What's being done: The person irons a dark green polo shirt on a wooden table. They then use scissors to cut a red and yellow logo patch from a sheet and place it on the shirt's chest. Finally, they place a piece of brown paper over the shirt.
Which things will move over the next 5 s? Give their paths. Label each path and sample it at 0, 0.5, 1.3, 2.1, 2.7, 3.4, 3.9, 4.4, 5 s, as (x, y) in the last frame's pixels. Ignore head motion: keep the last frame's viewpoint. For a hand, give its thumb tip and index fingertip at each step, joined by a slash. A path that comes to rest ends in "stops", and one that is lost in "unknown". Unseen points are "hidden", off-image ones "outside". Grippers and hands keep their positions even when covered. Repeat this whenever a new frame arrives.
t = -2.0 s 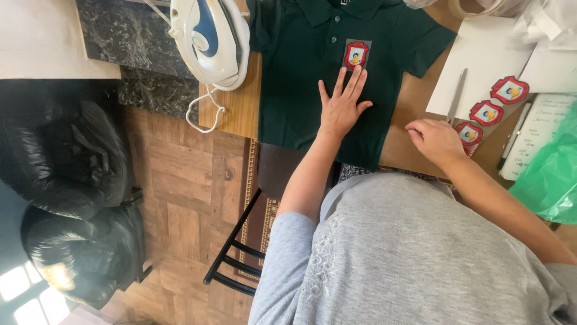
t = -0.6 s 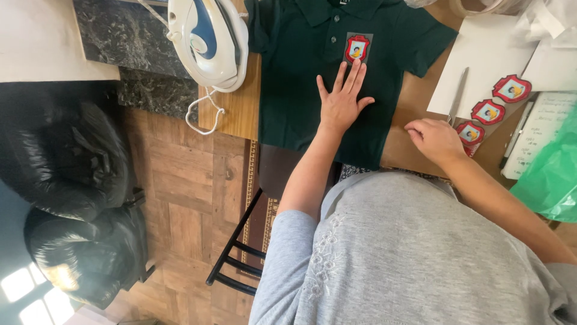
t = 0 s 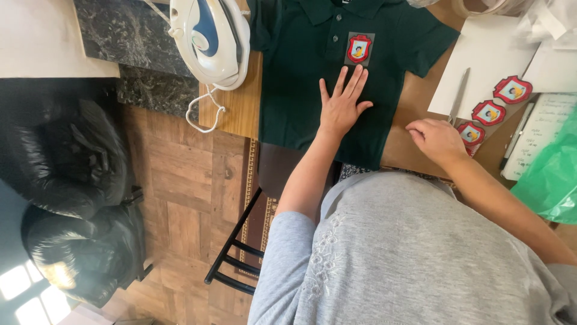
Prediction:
strip of three red logo patches: (489, 113) (489, 113) (489, 113) (489, 113) (489, 113) (489, 113) (489, 113) (482, 112) outside
left hand: (374, 104)/(367, 71) (378, 100)/(369, 66) (377, 99)/(368, 65) (326, 133)/(303, 113) (337, 118)/(321, 93) (355, 110)/(339, 84) (354, 112)/(339, 84) (413, 103)/(412, 81) (453, 90)/(438, 74)
right hand: (411, 131)/(409, 127) (412, 133)/(410, 128) (412, 132)/(407, 130) (422, 143)/(419, 136) (424, 75)/(428, 59) (426, 99)/(431, 79) (434, 124)/(441, 95) (491, 110)/(523, 104) outside

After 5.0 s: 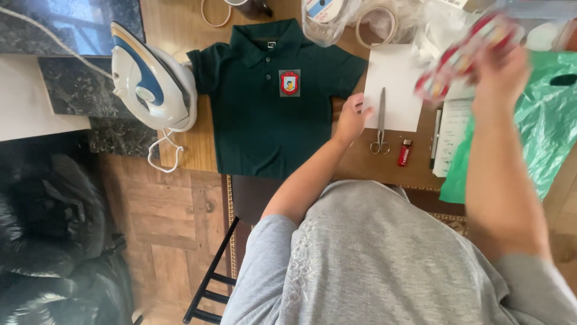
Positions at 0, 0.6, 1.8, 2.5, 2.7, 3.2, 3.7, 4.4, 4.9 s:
strip of three red logo patches: (462, 60) hidden outside outside outside hidden hidden hidden hidden
folded white papers: (459, 78) (459, 78) (418, 73) hidden hidden hidden outside stops
white paper sheet: (394, 88) (396, 89) (382, 90) (386, 105) (382, 110) (402, 79) (397, 98) (406, 90) (414, 28)
metal scissors: (380, 129) (380, 129) (380, 129) (380, 129) (380, 129) (380, 129) (380, 129) (400, 129) (421, 134)
left hand: (374, 108)/(362, 95) (380, 101)/(366, 94) (370, 115)/(362, 103) (380, 120)/(370, 101) (380, 123)/(369, 102) (380, 123)/(372, 106) (374, 112)/(366, 111) (381, 112)/(375, 112) (391, 52)/(385, 59)
right hand: (478, 54)/(488, 51) (444, 105)/(452, 102) (413, 93)/(419, 84) unknown

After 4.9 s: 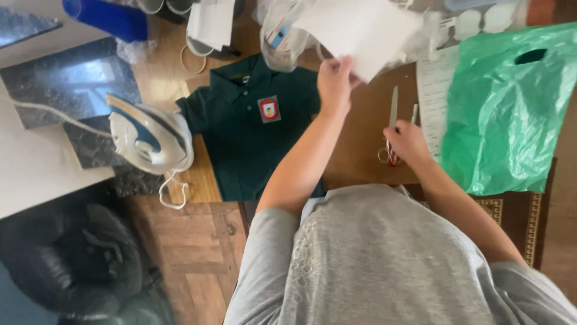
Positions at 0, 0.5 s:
white paper sheet: (361, 32) outside
metal scissors: (392, 126) (545, 110)
left hand: (347, 56)/(345, 63) (410, 68)/(401, 70)
right hand: (390, 133)/(396, 145) (514, 125)/(533, 112)

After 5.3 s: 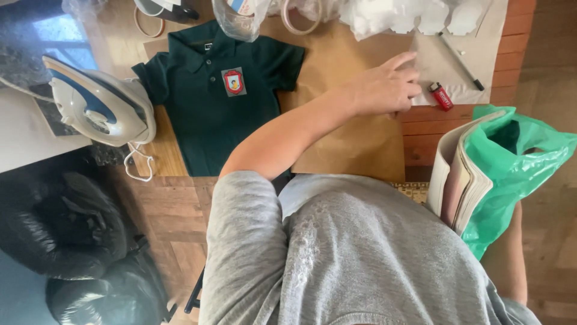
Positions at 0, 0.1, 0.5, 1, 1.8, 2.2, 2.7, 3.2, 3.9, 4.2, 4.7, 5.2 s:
metal scissors: hidden hidden hidden hidden hidden hidden (397, 128) (406, 134) (423, 146) stops
green plastic bag with notebook: hidden hidden (442, 138) (413, 110) (409, 105) (411, 99) (410, 109) stops
large brown paper sheet: (352, 135) (349, 136) (328, 140) (317, 79) (325, 72) (321, 71) (324, 131) (321, 138) (318, 88) (305, 78) (305, 75) (270, 90)
roll of tape: (302, 14) (302, 14) (302, 14) (302, 14) (302, 14) (302, 14) (302, 14) (302, 14) (296, 15) outside hidden hidden
left hand: (393, 110)/(393, 109) (394, 106)/(387, 108) (335, 103)/(328, 118) (307, 111)/(302, 120) (321, 105)/(318, 115) (323, 105)/(319, 115) (336, 113)/(329, 111) (334, 111)/(332, 111) (361, 120)/(359, 123) (342, 124)/(340, 127) (303, 148)/(311, 137) (274, 142)/(274, 120)

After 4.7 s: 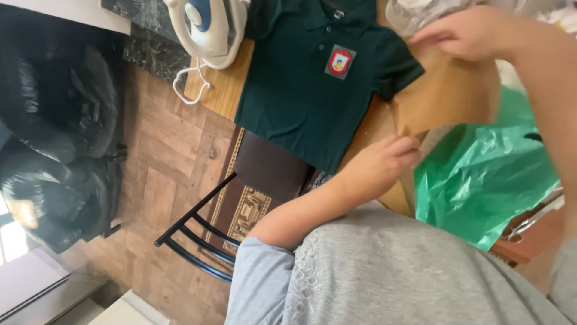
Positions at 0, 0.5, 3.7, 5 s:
large brown paper sheet: (442, 99) (404, 94) (383, 97) (365, 75)
left hand: (404, 166)/(419, 160) (368, 142)/(388, 124) (327, 186)/(331, 185) (311, 119)/(299, 102)

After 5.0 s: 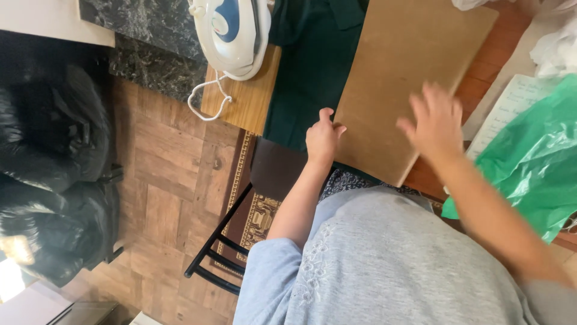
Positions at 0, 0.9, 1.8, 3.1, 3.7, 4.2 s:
large brown paper sheet: (406, 81) (435, 86) (436, 90) (460, 115) stops
left hand: (344, 130)/(330, 114) (381, 159)/(395, 137) (364, 101)/(359, 79) (384, 111)/(382, 77) (388, 109)/(382, 72) (392, 106)/(380, 69)
right hand: (396, 120)/(411, 95) (402, 103)/(431, 107) (390, 109)/(413, 80) (437, 129)/(449, 113) (435, 130)/(447, 118) (434, 130)/(448, 108)

